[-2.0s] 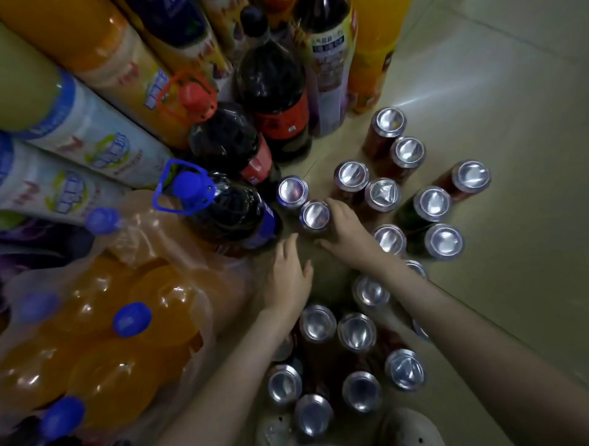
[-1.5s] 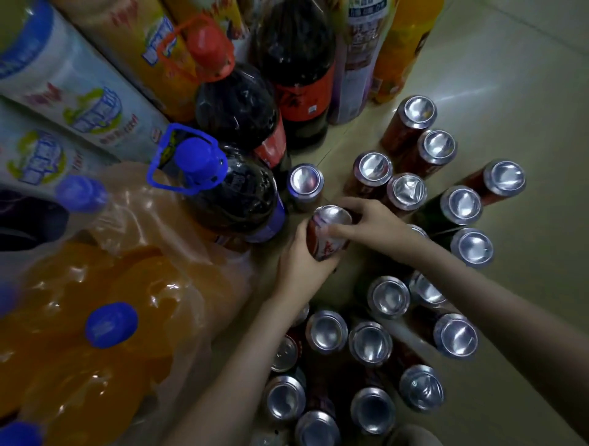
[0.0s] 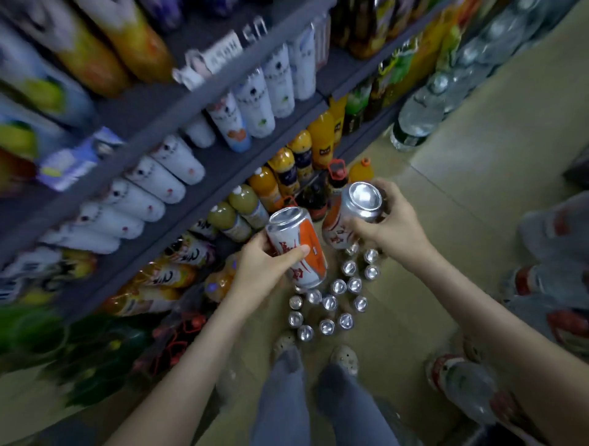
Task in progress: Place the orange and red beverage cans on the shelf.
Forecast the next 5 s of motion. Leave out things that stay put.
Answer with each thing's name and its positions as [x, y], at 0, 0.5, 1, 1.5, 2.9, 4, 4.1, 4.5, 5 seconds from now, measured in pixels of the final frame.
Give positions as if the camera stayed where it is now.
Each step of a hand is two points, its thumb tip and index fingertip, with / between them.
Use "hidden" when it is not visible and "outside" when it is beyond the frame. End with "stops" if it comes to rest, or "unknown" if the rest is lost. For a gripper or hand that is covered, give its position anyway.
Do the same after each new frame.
white and orange can: [297, 248] outside hidden hidden hidden hidden hidden hidden hidden

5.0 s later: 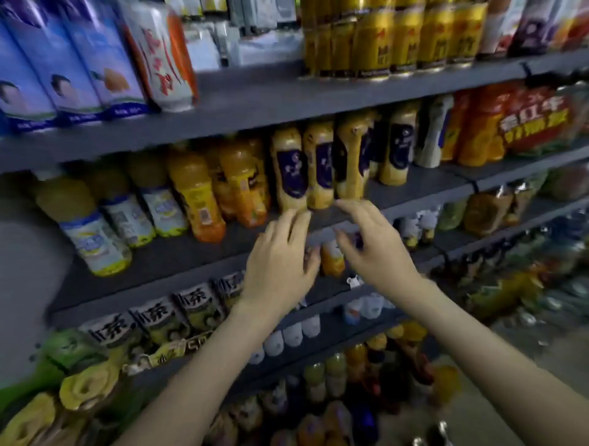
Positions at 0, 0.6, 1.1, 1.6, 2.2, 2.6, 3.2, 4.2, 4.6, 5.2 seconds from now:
left hand: [317, 243]/[305, 211] outside outside outside outside outside outside outside outside outside
right hand: [334, 226]/[330, 201] outside outside outside outside outside outside outside outside outside

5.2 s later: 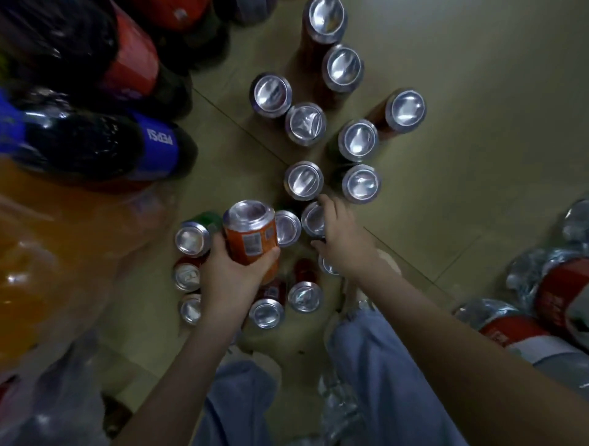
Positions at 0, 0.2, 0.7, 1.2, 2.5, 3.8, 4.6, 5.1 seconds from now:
orange soda can: [251, 239] [254, 248] [239, 251] hidden hidden hidden hidden hidden
white and orange can: [316, 220] [327, 219] [335, 221] hidden hidden hidden hidden hidden
left hand: [278, 248]/[245, 229] [279, 261]/[248, 238] [263, 255]/[237, 239] unknown
right hand: [315, 238]/[321, 192] [319, 235]/[336, 196] [353, 227]/[358, 202] unknown

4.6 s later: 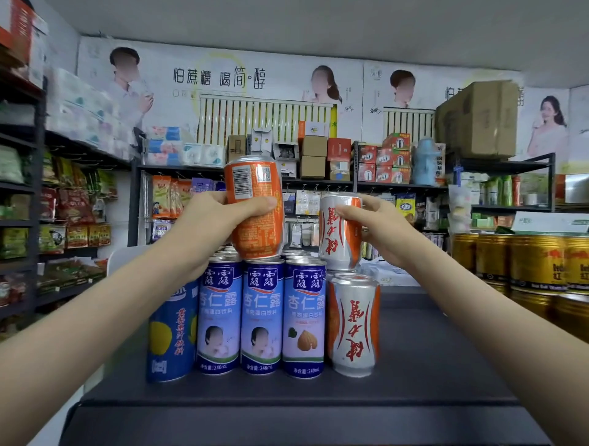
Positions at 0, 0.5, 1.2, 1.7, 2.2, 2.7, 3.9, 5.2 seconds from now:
orange soda can: [255, 209] [259, 213] [348, 196] [366, 232] [350, 231] [357, 232] [396, 225] [331, 234]
white and orange can: [341, 231] [341, 233] [329, 232] [329, 232] [329, 232] [329, 232] [341, 232] [267, 195]
left hand: [276, 203]/[268, 196] [279, 210]/[272, 200] [378, 221]/[343, 174] [348, 275]/[332, 208] [331, 285]/[302, 270] [333, 281]/[314, 253] [357, 239]/[332, 191] [286, 202]/[270, 184]
right hand: [336, 210]/[336, 204] [338, 213]/[337, 209] [341, 216]/[354, 178] [365, 220]/[361, 211] [351, 215]/[350, 207] [361, 216]/[356, 213] [388, 218]/[389, 206] [326, 234]/[327, 220]

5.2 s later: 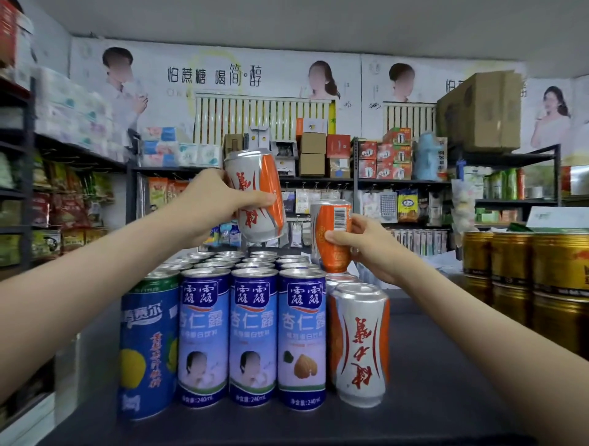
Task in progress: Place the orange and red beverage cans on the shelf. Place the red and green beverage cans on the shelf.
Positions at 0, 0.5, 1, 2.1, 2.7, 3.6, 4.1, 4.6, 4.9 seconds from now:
orange soda can: [331, 236] [331, 236] [331, 236] [319, 233] [319, 233] hidden hidden hidden hidden
white and orange can: [257, 196] [266, 182] [277, 191] [352, 236] [343, 236] [368, 260] hidden hidden hidden
left hand: [277, 203]/[260, 183] [290, 190]/[272, 170] [297, 196]/[281, 180] [338, 310]/[323, 264] [336, 311]/[321, 264] [466, 415]/[444, 348] unknown
right hand: [325, 237]/[326, 221] [322, 237]/[326, 221] [325, 232]/[344, 210] [338, 266]/[341, 240] [334, 264]/[334, 241] [489, 372]/[486, 345] unknown

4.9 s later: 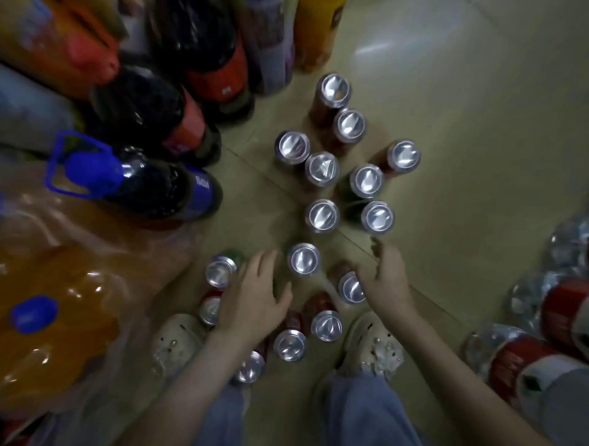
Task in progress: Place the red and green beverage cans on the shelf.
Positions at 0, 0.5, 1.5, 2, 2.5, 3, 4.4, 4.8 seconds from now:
red cola can: [320, 171] [313, 167] [257, 259] [264, 292] hidden hidden hidden hidden
left hand: [288, 288]/[272, 262] [252, 255]/[234, 225] [283, 274]/[267, 265] [281, 287]/[280, 290] unknown
right hand: [358, 267]/[369, 237] [305, 177]/[331, 140] [332, 240]/[336, 232] [341, 293]/[365, 272] unknown

